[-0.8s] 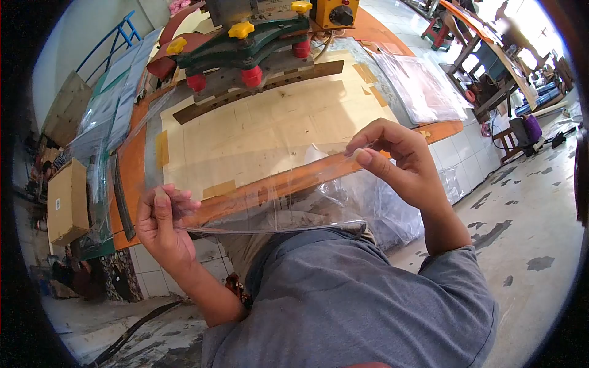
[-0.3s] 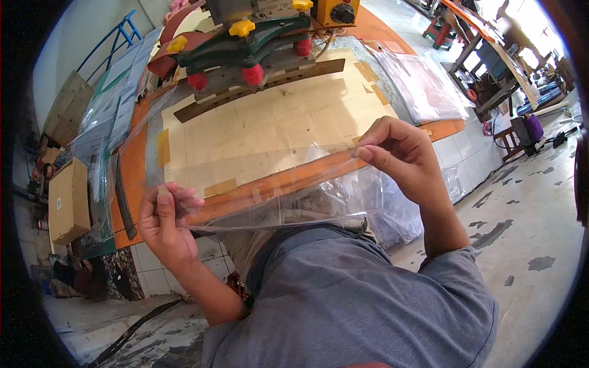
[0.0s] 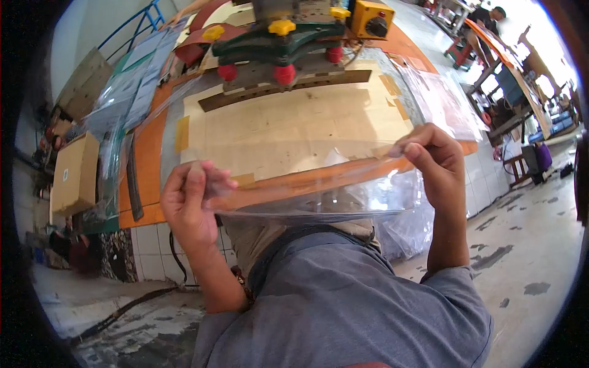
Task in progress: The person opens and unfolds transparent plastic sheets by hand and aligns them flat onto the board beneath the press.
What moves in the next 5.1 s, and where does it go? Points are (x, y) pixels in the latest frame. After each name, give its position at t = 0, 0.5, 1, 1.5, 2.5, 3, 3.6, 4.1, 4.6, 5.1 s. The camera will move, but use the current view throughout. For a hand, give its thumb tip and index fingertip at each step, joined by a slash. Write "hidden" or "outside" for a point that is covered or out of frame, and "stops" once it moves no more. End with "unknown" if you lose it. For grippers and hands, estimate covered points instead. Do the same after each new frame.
transparent plastic sheet: (311, 184) (324, 189) (329, 187) (328, 183) (316, 151) (309, 142) (309, 134) (313, 142) (311, 144) (301, 143)
left hand: (193, 170)/(203, 163) (214, 159)/(231, 155) (220, 158)/(240, 154) (226, 160)/(236, 161) (254, 129)/(239, 135) (250, 123)/(239, 118) (265, 149)/(271, 123) (254, 153)/(267, 130) (249, 153)/(253, 132) (244, 156)/(247, 132)
right hand: (406, 146)/(406, 151) (425, 127)/(420, 138) (429, 125)/(424, 137) (427, 125)/(421, 134) (362, 101)/(367, 103) (355, 103)/(353, 96) (354, 97)/(346, 91) (357, 125)/(354, 118) (360, 132)/(356, 119) (366, 135)/(351, 110)

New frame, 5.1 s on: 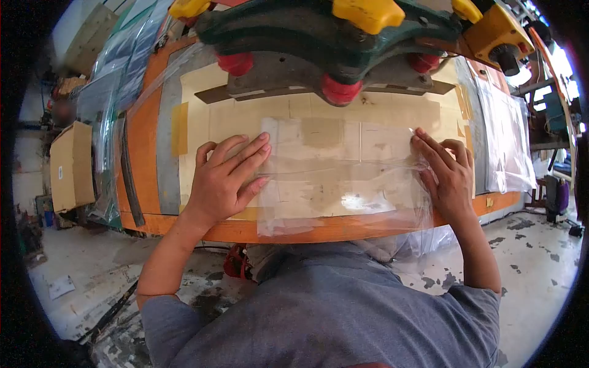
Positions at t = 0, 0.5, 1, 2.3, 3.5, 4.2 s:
transparent plastic sheet: (342, 177) (340, 174) (347, 165) (363, 162) (366, 158) (357, 162)
left hand: (262, 181)/(267, 148) (260, 191)/(263, 148) (269, 171)/(267, 126) (278, 166)/(278, 110) (277, 166)/(277, 109) (272, 167)/(273, 113)
right hand: (424, 175)/(418, 139) (424, 172)/(415, 136) (422, 132)/(415, 103) (423, 128)/(421, 102) stops

